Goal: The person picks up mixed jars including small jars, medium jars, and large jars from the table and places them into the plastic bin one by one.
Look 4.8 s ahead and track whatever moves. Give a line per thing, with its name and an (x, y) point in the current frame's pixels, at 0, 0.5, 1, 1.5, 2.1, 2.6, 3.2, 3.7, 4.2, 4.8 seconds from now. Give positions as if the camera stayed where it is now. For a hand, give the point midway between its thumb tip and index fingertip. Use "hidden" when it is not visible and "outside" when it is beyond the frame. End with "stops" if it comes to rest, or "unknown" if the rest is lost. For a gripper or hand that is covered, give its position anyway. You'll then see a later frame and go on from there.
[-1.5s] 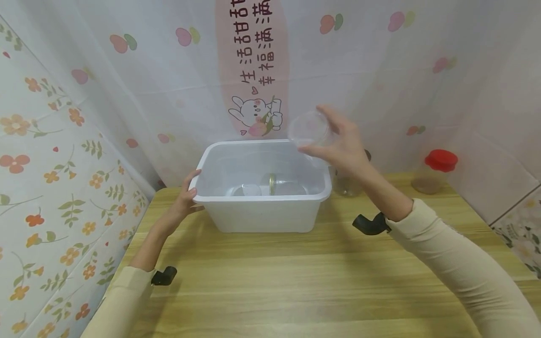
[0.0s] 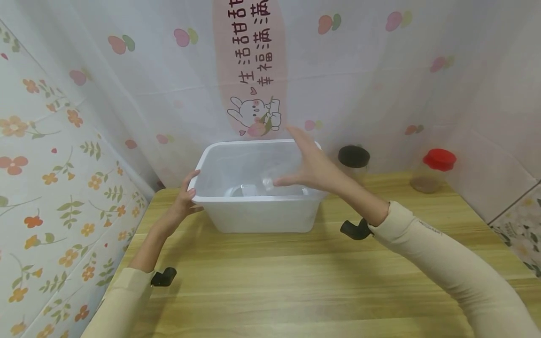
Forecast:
right hand: (283, 152) (316, 147) (354, 147) (373, 152) (383, 160) (402, 166) (417, 173) (433, 175) (448, 163) (447, 156)

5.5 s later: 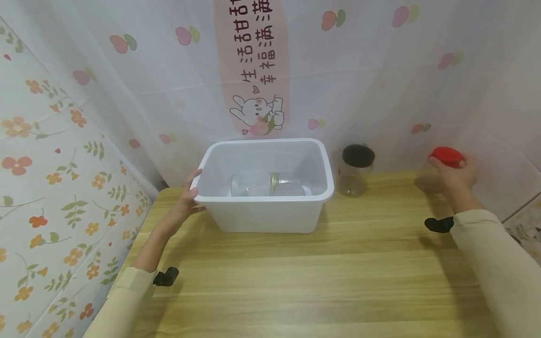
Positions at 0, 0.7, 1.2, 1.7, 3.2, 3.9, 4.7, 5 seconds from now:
clear jar with red lid: (439, 170) (439, 170) (437, 173) (435, 176) (416, 180) (410, 181) (400, 185) (397, 185)
right hand: (451, 154) (452, 155) (448, 158) (444, 162) (426, 167) (421, 168) (411, 173) (408, 173)

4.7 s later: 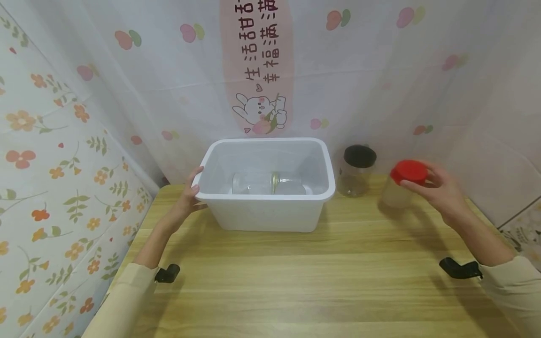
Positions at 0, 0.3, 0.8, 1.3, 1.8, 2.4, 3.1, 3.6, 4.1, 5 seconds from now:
clear jar with red lid: (402, 185) (399, 185) (391, 187) (381, 187) (372, 187) (363, 181) (356, 165) (352, 161) (351, 157) (343, 148)
right hand: (412, 174) (410, 174) (401, 176) (390, 175) (380, 176) (370, 170) (359, 153) (353, 149) (349, 145) (341, 134)

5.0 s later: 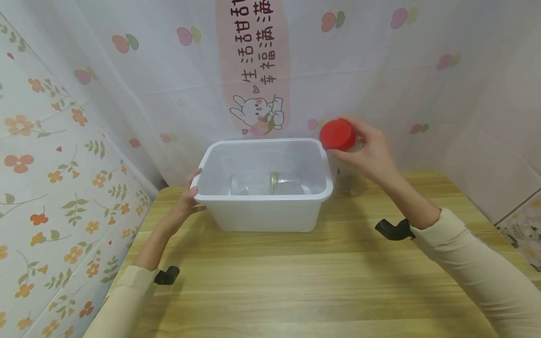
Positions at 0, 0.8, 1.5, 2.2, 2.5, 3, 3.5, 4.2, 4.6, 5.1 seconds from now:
clear jar with red lid: (340, 147) (323, 140) (303, 144) (270, 177) stops
right hand: (337, 134) (316, 130) (294, 137) (299, 148) (315, 149) (342, 158) (364, 163) (372, 169) (376, 171) (383, 166)

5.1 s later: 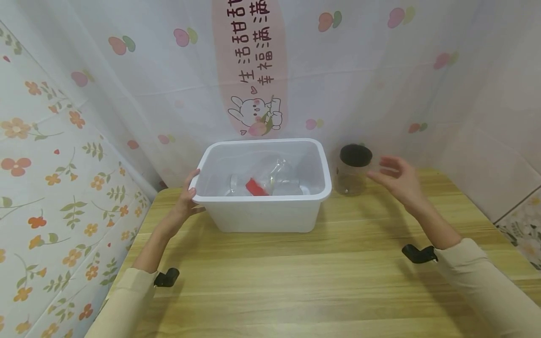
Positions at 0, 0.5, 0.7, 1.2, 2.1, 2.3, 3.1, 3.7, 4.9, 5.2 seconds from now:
clear jar with black lid: (352, 170) (352, 170) (352, 170) (352, 169) (353, 170) (355, 170) (363, 175) (363, 176) (355, 175) (355, 174)
right hand: (382, 166) (376, 159) (372, 157) (364, 155) (363, 155) (366, 155) (373, 159) (373, 163) (363, 162) (363, 161)

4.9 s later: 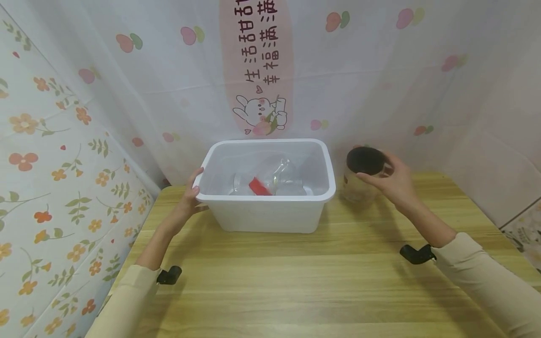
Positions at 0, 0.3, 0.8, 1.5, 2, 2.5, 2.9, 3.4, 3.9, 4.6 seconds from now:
clear jar with black lid: (360, 177) (360, 175) (363, 173) (361, 166) (359, 161) (358, 153) (355, 147) (352, 144) (348, 142) (338, 137)
right hand: (368, 163) (368, 162) (370, 160) (364, 153) (360, 149) (357, 145) (353, 142) (349, 140) (344, 138) (333, 133)

